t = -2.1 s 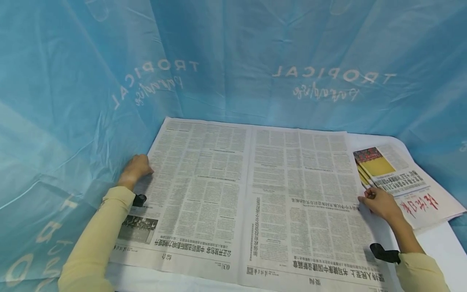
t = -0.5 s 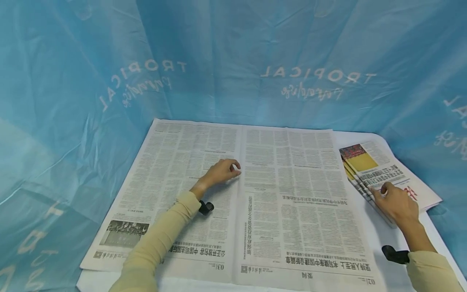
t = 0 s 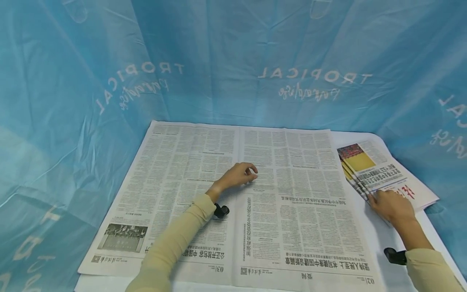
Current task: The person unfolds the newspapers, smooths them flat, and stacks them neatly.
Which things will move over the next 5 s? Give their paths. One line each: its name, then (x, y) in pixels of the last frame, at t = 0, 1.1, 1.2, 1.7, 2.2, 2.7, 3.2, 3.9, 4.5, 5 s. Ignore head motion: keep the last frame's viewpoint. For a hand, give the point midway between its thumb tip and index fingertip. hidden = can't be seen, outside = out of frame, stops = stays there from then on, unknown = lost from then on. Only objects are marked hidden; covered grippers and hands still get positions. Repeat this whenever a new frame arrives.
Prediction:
newspaper with red masthead and yellow photo: (385, 177) (384, 185) (381, 189) (361, 198) (325, 204) (318, 207) (314, 209) (305, 211) (294, 213) (291, 213)
left hand: (258, 175) (274, 179) (274, 180) (271, 177) (269, 176) (272, 176) (272, 174) (272, 175) (269, 178) (266, 176)
right hand: (376, 200) (378, 201) (373, 202) (342, 211) (307, 220) (295, 221) (292, 225) (280, 227) (268, 232) (273, 233)

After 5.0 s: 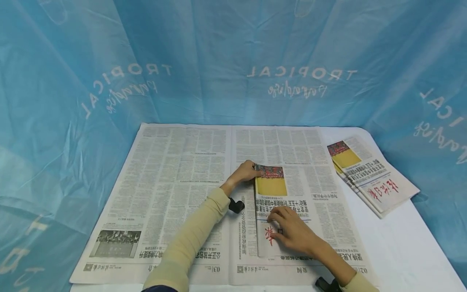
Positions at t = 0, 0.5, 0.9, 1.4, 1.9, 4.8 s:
newspaper with red masthead and yellow photo: (286, 208) (273, 206) (268, 205) (268, 206) (267, 206) (268, 201)
left hand: (260, 174) (249, 170) (242, 165) (247, 166) (247, 167) (239, 161)
right hand: (269, 229) (279, 222) (283, 223) stops

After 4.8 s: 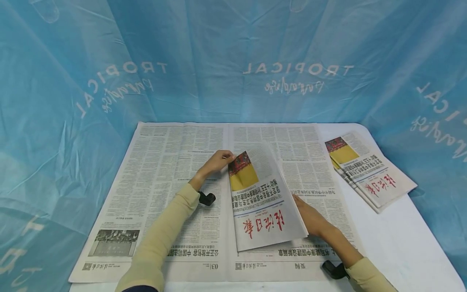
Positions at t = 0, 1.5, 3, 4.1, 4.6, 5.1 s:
newspaper with red masthead and yellow photo: (266, 199) (251, 208) (245, 208) stops
left hand: (236, 159) (208, 178) (195, 176) (197, 182) stops

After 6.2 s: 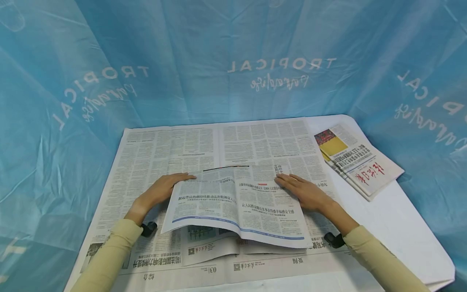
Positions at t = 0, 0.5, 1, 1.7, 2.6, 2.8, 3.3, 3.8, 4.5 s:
newspaper with red masthead and yellow photo: (237, 207) (244, 202) (243, 195) stops

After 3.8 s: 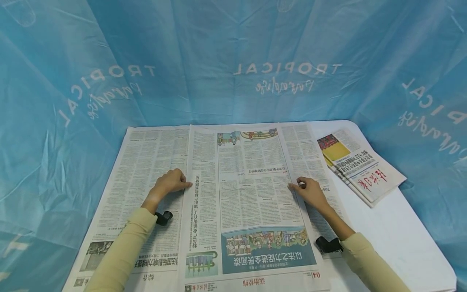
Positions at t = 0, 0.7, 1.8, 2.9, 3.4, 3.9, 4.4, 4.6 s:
left hand: (186, 186) (187, 184) (273, 169) (287, 172) (285, 173) stops
right hand: (293, 186) (299, 203) (295, 205) (296, 206) (297, 206) (297, 206) (298, 190) (295, 186)

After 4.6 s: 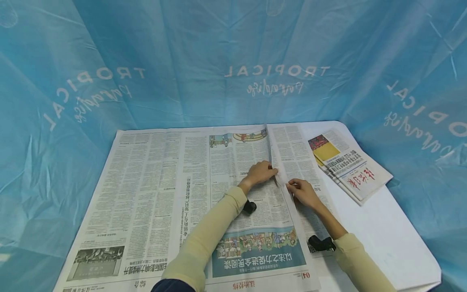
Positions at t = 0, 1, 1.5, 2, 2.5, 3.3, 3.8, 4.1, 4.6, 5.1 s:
newspaper with red masthead and yellow photo: (234, 196) (234, 196) (232, 198) (234, 199) (237, 198) (226, 197) (218, 198) (214, 198) (215, 196) (218, 195)
left hand: (274, 173) (270, 169) (251, 163) (220, 161) (194, 165) (172, 187) (152, 193) (139, 193) (121, 191) (113, 191)
right hand: (287, 186) (287, 189) (286, 189) (287, 189) (287, 189) (294, 189) (304, 183) (311, 182) (319, 179) (324, 178)

